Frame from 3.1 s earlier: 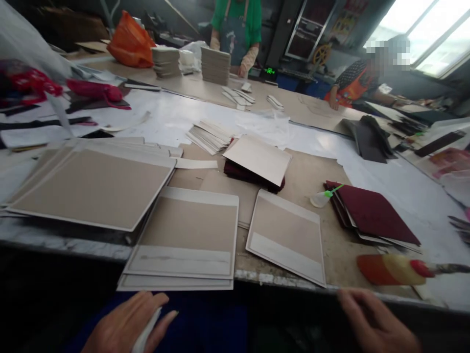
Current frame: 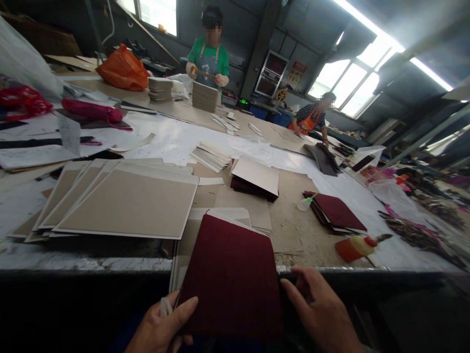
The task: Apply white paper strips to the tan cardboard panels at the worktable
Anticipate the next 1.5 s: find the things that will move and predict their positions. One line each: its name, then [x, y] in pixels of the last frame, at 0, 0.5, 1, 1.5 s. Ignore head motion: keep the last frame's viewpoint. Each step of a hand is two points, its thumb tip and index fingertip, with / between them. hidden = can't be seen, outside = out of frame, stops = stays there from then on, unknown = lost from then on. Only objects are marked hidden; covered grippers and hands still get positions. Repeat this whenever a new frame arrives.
tan panel with maroon back: [231, 282] [277, 256] [290, 249] [290, 249]
tan panel with white strips: [239, 222] [240, 237] [260, 236] hidden
tan panel with maroon back: [189, 240] [189, 240] [216, 246] [220, 242]
tan panel with white strips: [178, 295] [178, 295] [190, 290] [195, 263]
white paper strips: [168, 316] [226, 295] [168, 346] outside
left hand: [200, 294]/[201, 306] [247, 286]/[242, 295] [177, 284]/[172, 309] [173, 281]/[173, 310]
right hand: [278, 292]/[283, 283] [303, 253]/[300, 251] [218, 283]/[222, 256] [234, 266]/[226, 248]

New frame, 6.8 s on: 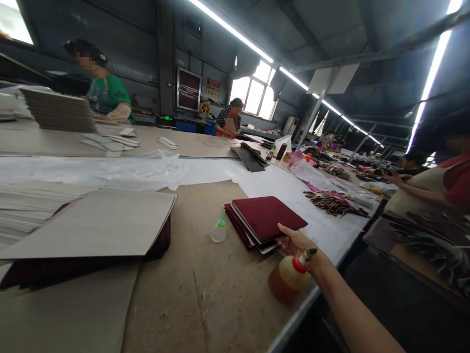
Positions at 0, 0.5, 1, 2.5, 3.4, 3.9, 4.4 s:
glue bottle with red cap: [289, 277] [289, 277] [289, 277] [289, 277] [289, 277] [286, 276] [259, 336]

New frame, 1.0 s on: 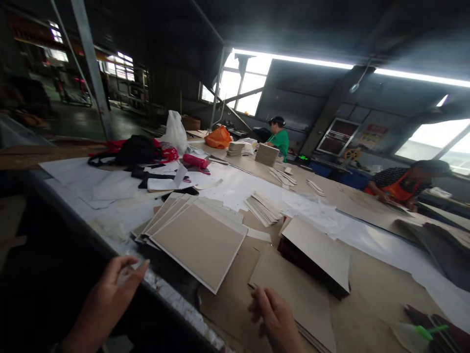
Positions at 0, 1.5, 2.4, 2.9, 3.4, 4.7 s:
pair of tan white-edged panels: [200, 242] [208, 250] [273, 320] stops
white paper strips: [128, 273] [150, 255] [214, 333] outside outside hidden
left hand: [147, 262]/[140, 262] [164, 248]/[163, 239] [229, 338]/[225, 320] unknown
right hand: [250, 277]/[243, 289] [243, 263]/[240, 272] outside outside outside outside

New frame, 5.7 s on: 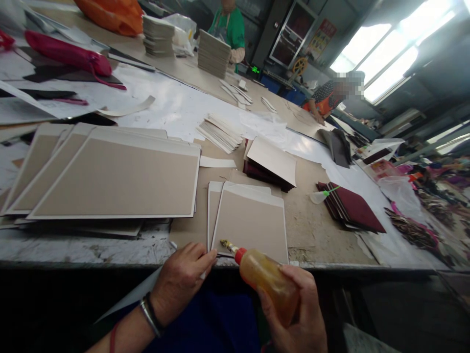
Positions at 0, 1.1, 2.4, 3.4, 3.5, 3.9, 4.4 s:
glue bottle with red cap: [267, 282] [287, 287] [274, 286] [343, 306] [342, 307] [304, 300] [284, 292]
right hand: [268, 288]/[281, 270] [280, 294]/[292, 278] [271, 292]/[283, 275] [334, 310]/[351, 300] [331, 310]/[350, 300] [297, 303]/[312, 292] [281, 296]/[294, 282]

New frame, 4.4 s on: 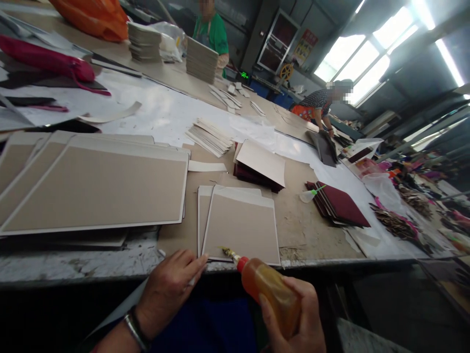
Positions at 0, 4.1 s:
glue bottle with red cap: [269, 291] [335, 257]
right hand: [270, 295]/[282, 281] [355, 245]/[338, 235]

